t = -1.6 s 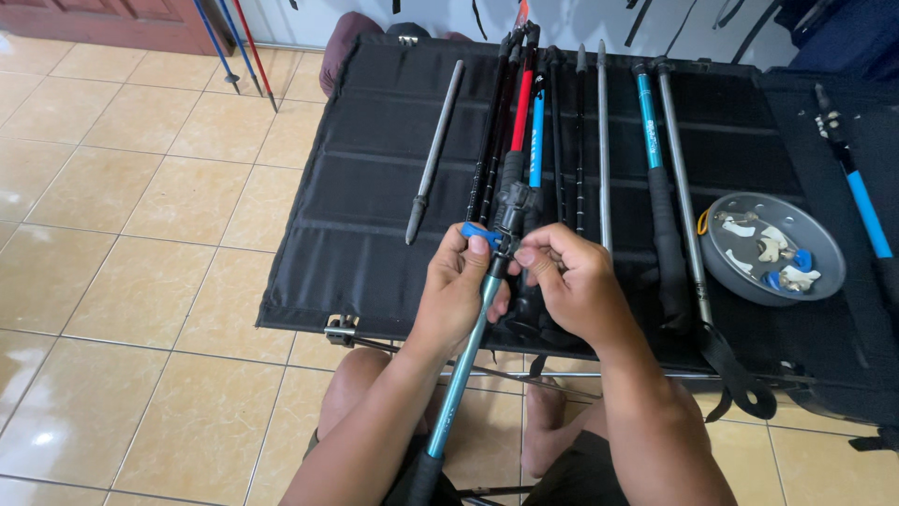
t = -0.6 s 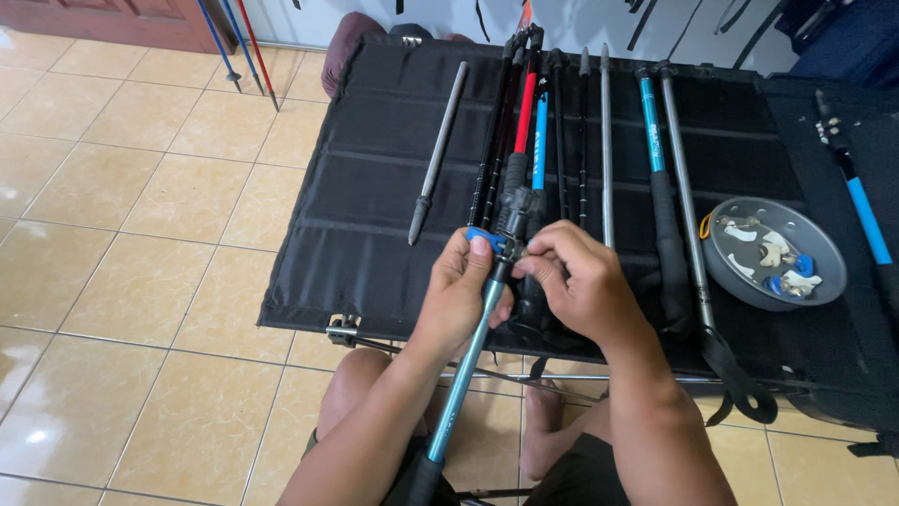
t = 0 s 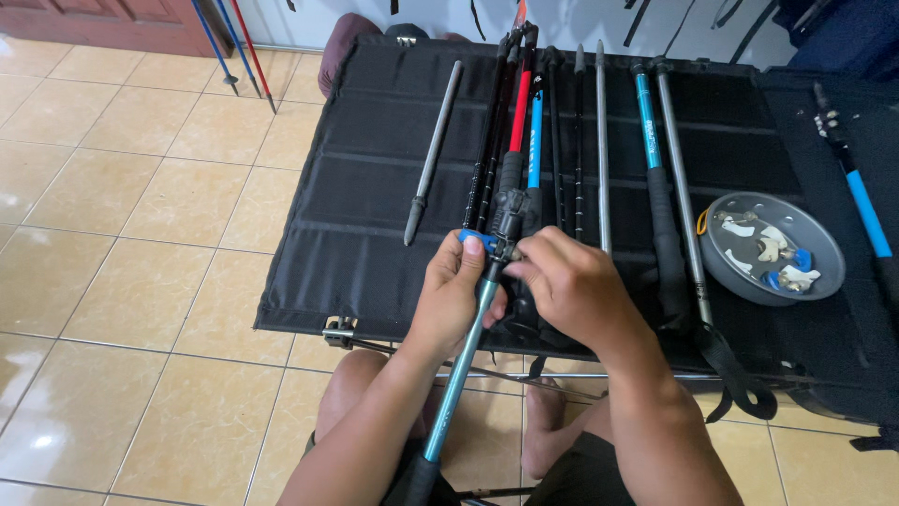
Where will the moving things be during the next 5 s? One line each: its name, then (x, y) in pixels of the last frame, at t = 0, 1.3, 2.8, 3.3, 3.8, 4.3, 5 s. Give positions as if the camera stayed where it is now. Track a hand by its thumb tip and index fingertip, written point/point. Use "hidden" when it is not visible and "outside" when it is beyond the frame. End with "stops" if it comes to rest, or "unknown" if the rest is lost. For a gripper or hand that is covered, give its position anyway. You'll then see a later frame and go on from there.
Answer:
teal trekking pole with black grip: (459, 371) (460, 375) (462, 378) (459, 377) (457, 382) (455, 382) (479, 405)
left hand: (472, 238)/(486, 246) (467, 239)/(520, 278) (462, 230)/(523, 284) (459, 229)/(518, 284) (474, 247)/(472, 230) (470, 243)/(483, 250) (547, 310)/(548, 326)
right hand: (509, 262)/(517, 259) (518, 257)/(521, 260) (517, 260)/(517, 275) (517, 257)/(515, 263) (512, 254)/(517, 267) (507, 263)/(515, 256) (588, 299)/(497, 247)

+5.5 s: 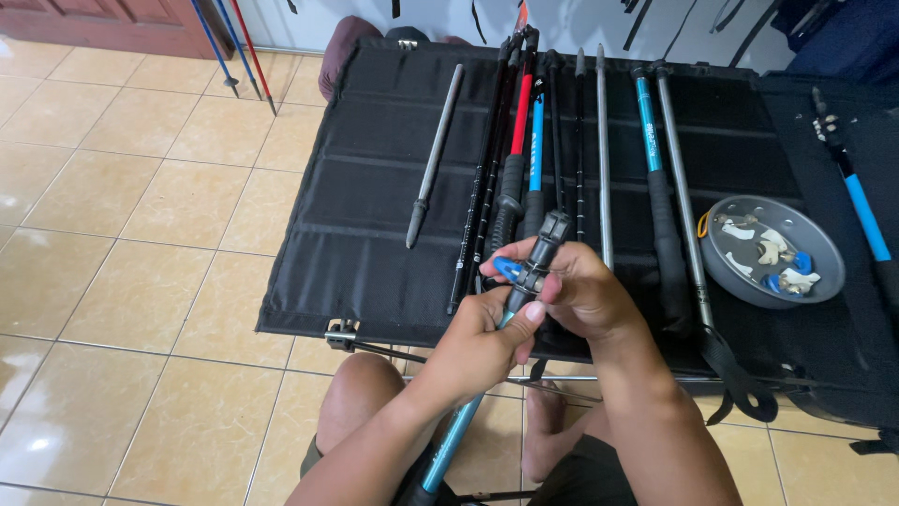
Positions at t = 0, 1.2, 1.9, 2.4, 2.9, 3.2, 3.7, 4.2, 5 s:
teal trekking pole with black grip: (468, 410) (459, 388) (374, 373) (388, 369) (401, 373) (403, 372) (416, 388) (317, 348) (324, 331)
silver pole section with grey tip: (435, 155) (435, 155) (427, 156) (475, 152) (620, 185) (610, 214) (663, 184) (768, 198) (774, 202)
left hand: (540, 301)/(532, 338) (528, 284)/(513, 263) (398, 221)/(404, 239) (421, 230)/(427, 240) (448, 235)/(445, 243) (465, 255)/(451, 238) (512, 262)/(500, 262) (534, 309)/(520, 302) (526, 319)/(512, 307)
right hand: (553, 290)/(498, 254) (510, 263)/(506, 229) (412, 214)/(401, 221) (514, 186)/(490, 161) (720, 176)/(691, 177) (702, 178)/(675, 186) (627, 195)/(622, 190) (743, 187)/(732, 185) (737, 198)/(735, 189)

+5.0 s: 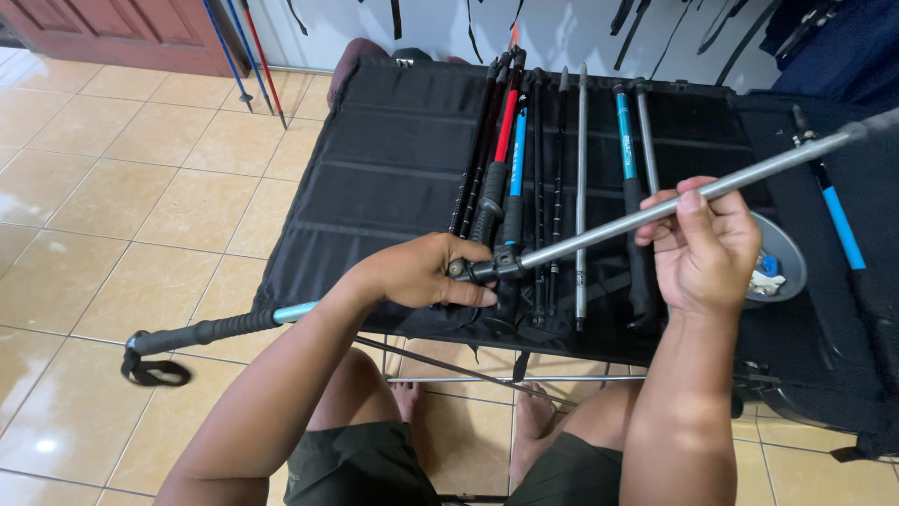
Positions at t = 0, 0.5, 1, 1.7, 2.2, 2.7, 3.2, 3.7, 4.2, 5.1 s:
teal trekking pole with black grip: (306, 309) (298, 325) (314, 358) (295, 369) (376, 364) (308, 354) (327, 346) (337, 370) (428, 379) (437, 346)
silver pole section with grey tip: (702, 194) (708, 207) (715, 221) (653, 245) (637, 255) (614, 259) (568, 266) (543, 269) (567, 187) (520, 171)
left hand: (492, 304)/(482, 294) (485, 319)/(480, 311) (508, 311)/(479, 308) (481, 327)/(452, 330) (510, 331)/(485, 340) (490, 320)/(470, 324) (502, 317)/(495, 318) (525, 307)/(517, 305) (544, 249)/(537, 254) (501, 254)/(498, 237)
right hand: (686, 196)/(685, 189) (679, 220)/(672, 208) (751, 187)/(695, 236) (834, 208)/(752, 202) (773, 217)/(704, 242) (792, 176)/(749, 218) (701, 178)/(675, 229) (626, 188)/(610, 242) (555, 197)/(552, 181) (757, 254)/(744, 247)

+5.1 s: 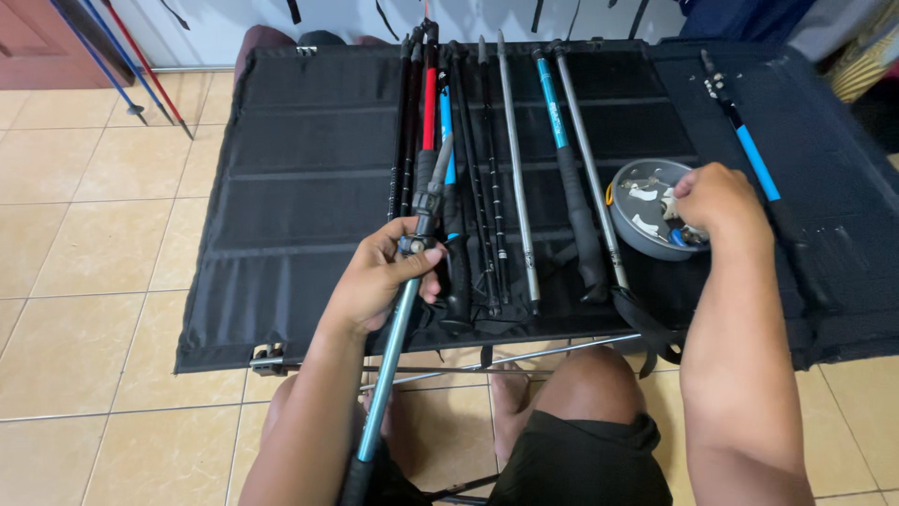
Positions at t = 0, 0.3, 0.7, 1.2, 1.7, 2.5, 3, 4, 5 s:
teal trekking pole with black grip: (388, 365) (386, 366) (386, 367) (388, 368) (389, 369) (384, 382) (393, 383) stops
blue clamp lever with bolt: (678, 238) (678, 238) (678, 238) (684, 246) (639, 180) (459, 222) (447, 205) (434, 207) (430, 197)
left hand: (439, 254)/(433, 236) (435, 257)/(432, 236) (433, 258)/(432, 236) (434, 256)/(434, 237) (423, 230)/(432, 233) (441, 260)/(417, 226) (455, 268)/(427, 220) (448, 257)/(414, 202) (449, 259)/(415, 205)
right hand: (684, 205)/(672, 200) (651, 219)/(651, 199) (647, 199)/(652, 208) (673, 242)/(672, 234) (649, 168)/(636, 154) (466, 207)/(453, 187) (459, 208)/(451, 191) (436, 219)/(441, 198) (436, 206)/(444, 189)

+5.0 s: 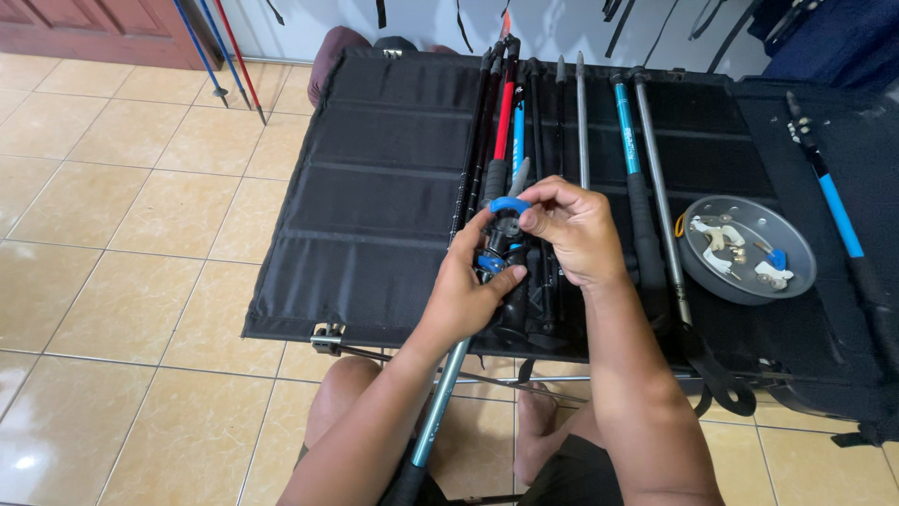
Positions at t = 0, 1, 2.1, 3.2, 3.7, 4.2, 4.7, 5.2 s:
silver pole section with grey tip: (518, 179) (514, 180) (518, 173) (513, 173) (529, 182) (537, 185) (539, 189) (545, 191)
blue clamp lever with bolt: (508, 205) (501, 213) (493, 205) (483, 213) (503, 222) (509, 223) (509, 227) (514, 232)
left hand: (516, 268)/(488, 211) (508, 279)/(477, 240) (509, 274)/(486, 217) (470, 200)/(488, 223) (490, 215)/(493, 228) (500, 215)/(517, 239) (500, 218)/(519, 243) (504, 223)/(516, 239)
right hand: (513, 215)/(522, 199) (500, 229)/(510, 206) (506, 221)/(523, 208) (504, 245)/(513, 214) (520, 236)/(527, 216) (720, 229)/(722, 218) (731, 226)/(716, 219) (699, 235)/(695, 230)

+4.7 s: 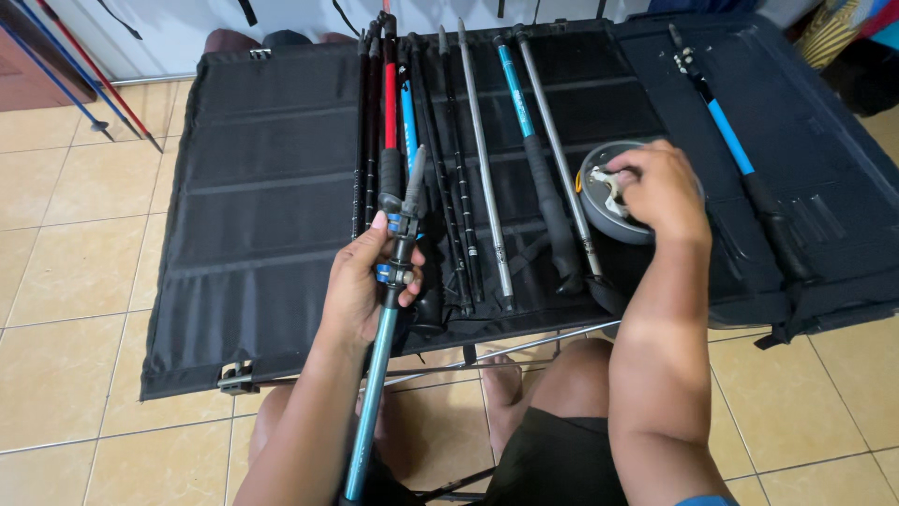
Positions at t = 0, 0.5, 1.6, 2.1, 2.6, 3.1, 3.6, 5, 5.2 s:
teal trekking pole with black grip: (371, 396) (371, 402) (343, 409) (339, 413) (343, 412) (341, 413) (341, 414) stops
silver pole section with grey tip: (416, 177) (421, 179) (378, 175) (372, 180) stops
blue clamp lever with bolt: (395, 224) (401, 227) (343, 221) (337, 224) (339, 224) (338, 225) (338, 224) (336, 228) (332, 230)
small metal thumb nut: hidden (612, 176) (420, 203) (390, 235) (393, 235) (393, 237) (398, 237) (394, 241) (389, 240)
left hand: (383, 217)/(410, 237) (386, 221)/(406, 234) (347, 222)/(348, 215) (345, 224)/(340, 214) (347, 226)/(342, 214) (346, 227)/(340, 214) (347, 227)/(343, 215) (342, 232)/(339, 219) (339, 232)/(337, 219)
right hand: (623, 171)/(610, 168) (602, 185)/(598, 181) (421, 206)/(425, 199) (395, 241)/(400, 230) (397, 237)/(401, 217) (392, 248)/(394, 225) (403, 232)/(402, 220) (400, 233)/(396, 242) (393, 251)/(399, 224)

